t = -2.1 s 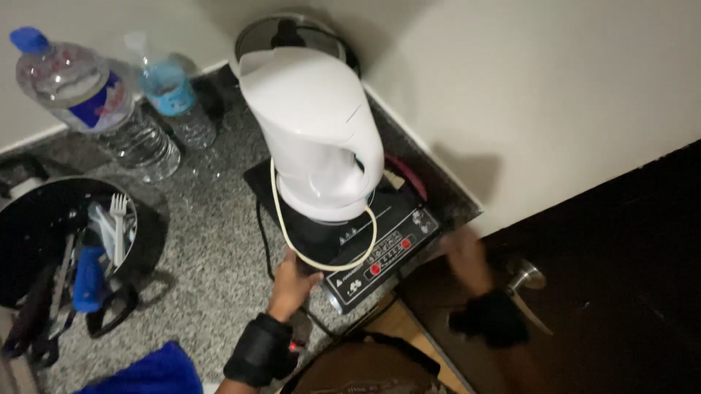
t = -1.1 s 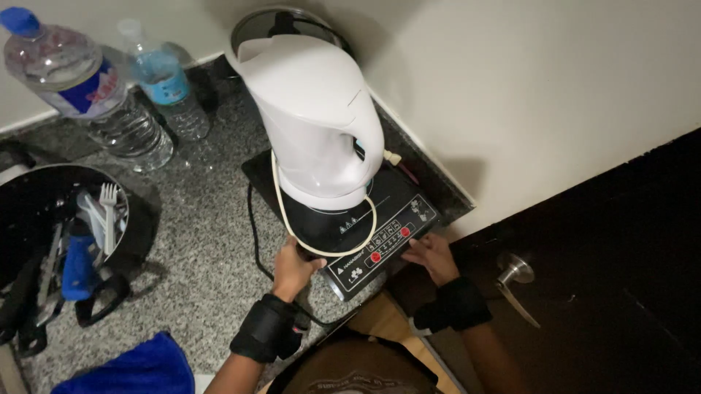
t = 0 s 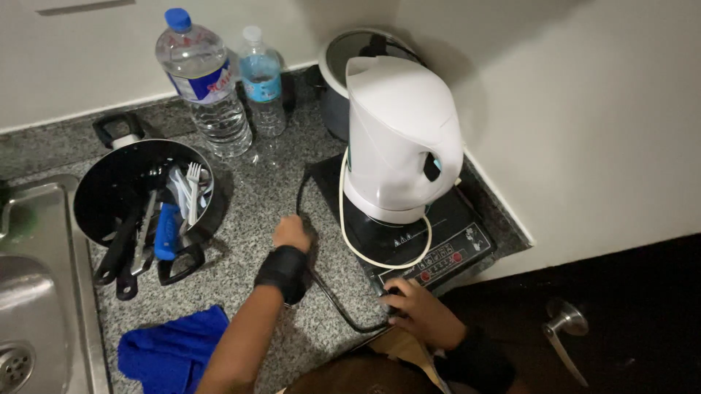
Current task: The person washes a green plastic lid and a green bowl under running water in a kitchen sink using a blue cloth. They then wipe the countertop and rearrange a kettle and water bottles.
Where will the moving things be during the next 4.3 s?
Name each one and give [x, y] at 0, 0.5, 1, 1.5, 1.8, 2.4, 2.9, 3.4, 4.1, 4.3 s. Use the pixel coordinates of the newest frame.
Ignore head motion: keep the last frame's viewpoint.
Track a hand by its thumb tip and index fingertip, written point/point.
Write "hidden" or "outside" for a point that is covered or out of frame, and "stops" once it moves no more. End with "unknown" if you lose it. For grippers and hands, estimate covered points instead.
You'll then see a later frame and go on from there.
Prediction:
black power cord: [305, 254] [289, 239] [319, 287] [367, 307] [372, 273] [350, 225] [335, 235] [344, 202] [347, 208] [345, 213]
left hand: [307, 231]/[297, 226] [284, 199]/[280, 198] [323, 272]/[320, 261] [372, 302]/[367, 284] [360, 245]/[354, 225] [324, 148]/[318, 123] [332, 165]/[335, 149] [335, 132]/[340, 109] [333, 136]/[340, 132] [338, 141]/[349, 133]
right hand: [392, 327]/[379, 304] [398, 323]/[387, 300] [392, 367]/[372, 333] [457, 369]/[447, 354] [456, 353]/[448, 338] [425, 300]/[416, 281] [452, 267]/[446, 253] [465, 115]/[457, 92] [391, 100]/[383, 76] [387, 102]/[380, 78]

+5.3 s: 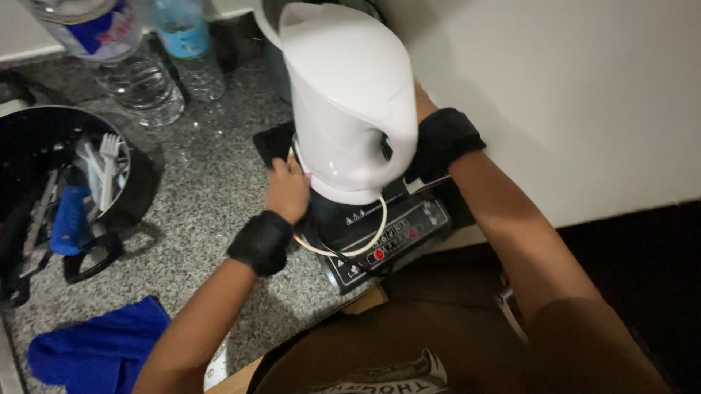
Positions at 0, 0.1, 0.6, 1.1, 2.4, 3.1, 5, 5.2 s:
black power cord: [308, 219] [310, 216] [312, 215] [310, 210] [320, 261] [339, 241] stops
white electric kettle: [348, 104] [348, 104] [348, 104] [361, 116] [378, 151] stops
black pot with utensils: [49, 177] [49, 177] [49, 177] [49, 177] [49, 177] [49, 177] [76, 217] [86, 215]
left hand: [307, 176]/[291, 158] [310, 180]/[292, 158] [321, 181]/[317, 180] [307, 172]/[292, 153] [318, 232]/[295, 212] [304, 287]/[274, 258] unknown
right hand: [366, 110]/[364, 86] [377, 110]/[377, 86] [415, 135]/[432, 96] [410, 160]/[424, 113] [389, 323]/[392, 307] [396, 320]/[434, 287] [125, 275]/[130, 274] [146, 269]/[147, 269]

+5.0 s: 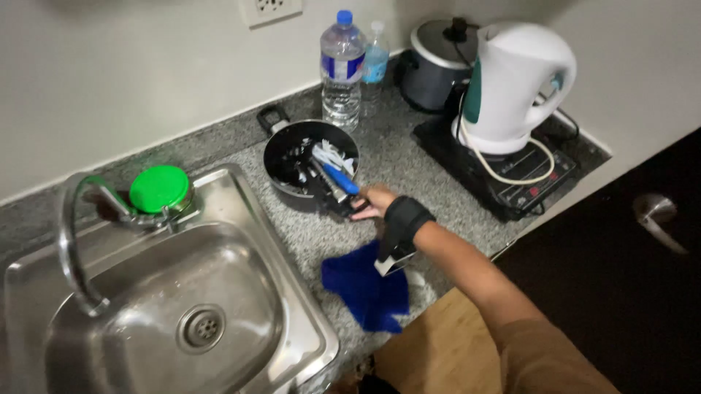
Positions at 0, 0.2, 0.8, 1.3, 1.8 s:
black pot with utensils: [311, 162] [315, 160] [388, 164] [380, 155] [380, 155]
right hand: [359, 187]/[353, 195] [369, 185]/[364, 190] [446, 190]/[440, 198] [442, 168]/[453, 152] [350, 63]/[355, 33]

